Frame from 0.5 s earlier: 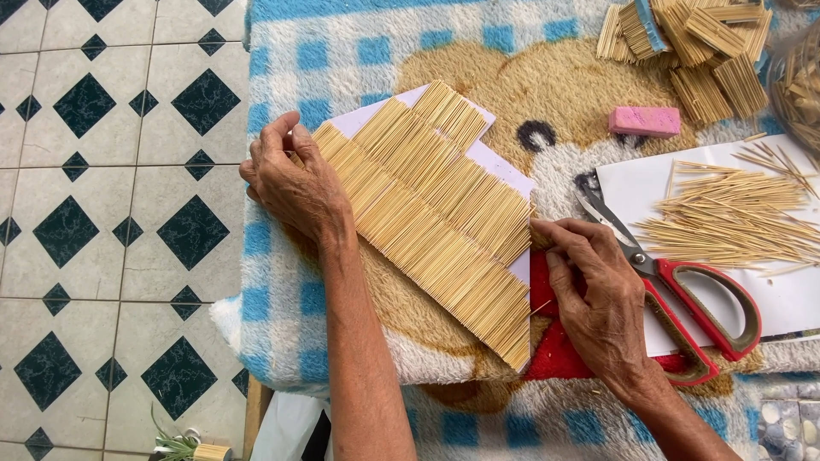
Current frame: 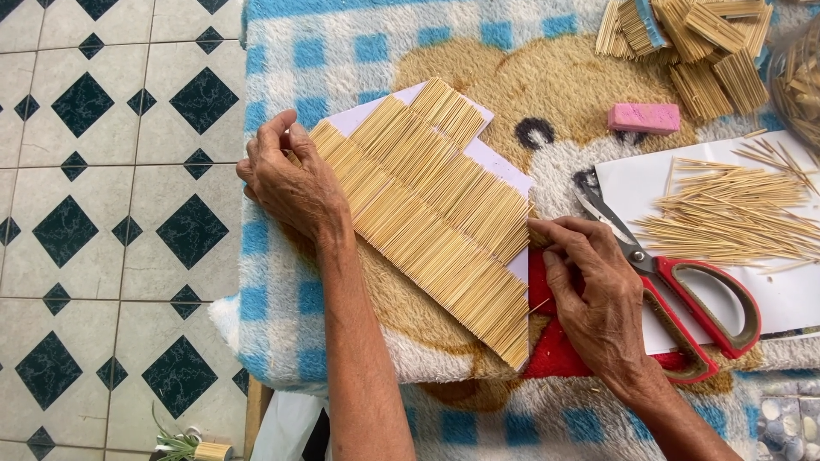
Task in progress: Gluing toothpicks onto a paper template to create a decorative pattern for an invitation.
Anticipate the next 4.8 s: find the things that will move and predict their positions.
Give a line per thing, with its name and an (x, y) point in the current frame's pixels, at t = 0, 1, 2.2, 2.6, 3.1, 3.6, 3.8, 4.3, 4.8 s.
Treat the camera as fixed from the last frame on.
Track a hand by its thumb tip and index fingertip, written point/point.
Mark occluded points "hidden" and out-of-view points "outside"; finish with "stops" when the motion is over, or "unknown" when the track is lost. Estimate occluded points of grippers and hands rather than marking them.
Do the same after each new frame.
short wooden toothpick piece: hidden (528, 235) (527, 243) (527, 243) (526, 242) (520, 250) stops
right hand: (552, 253)/(534, 221) (552, 252)/(537, 219) (556, 252)/(537, 242) (555, 252)/(539, 238) (554, 251)/(536, 233) (552, 262)/(522, 257) (547, 261)/(515, 262) (549, 259)/(517, 258) (542, 257)/(512, 256)

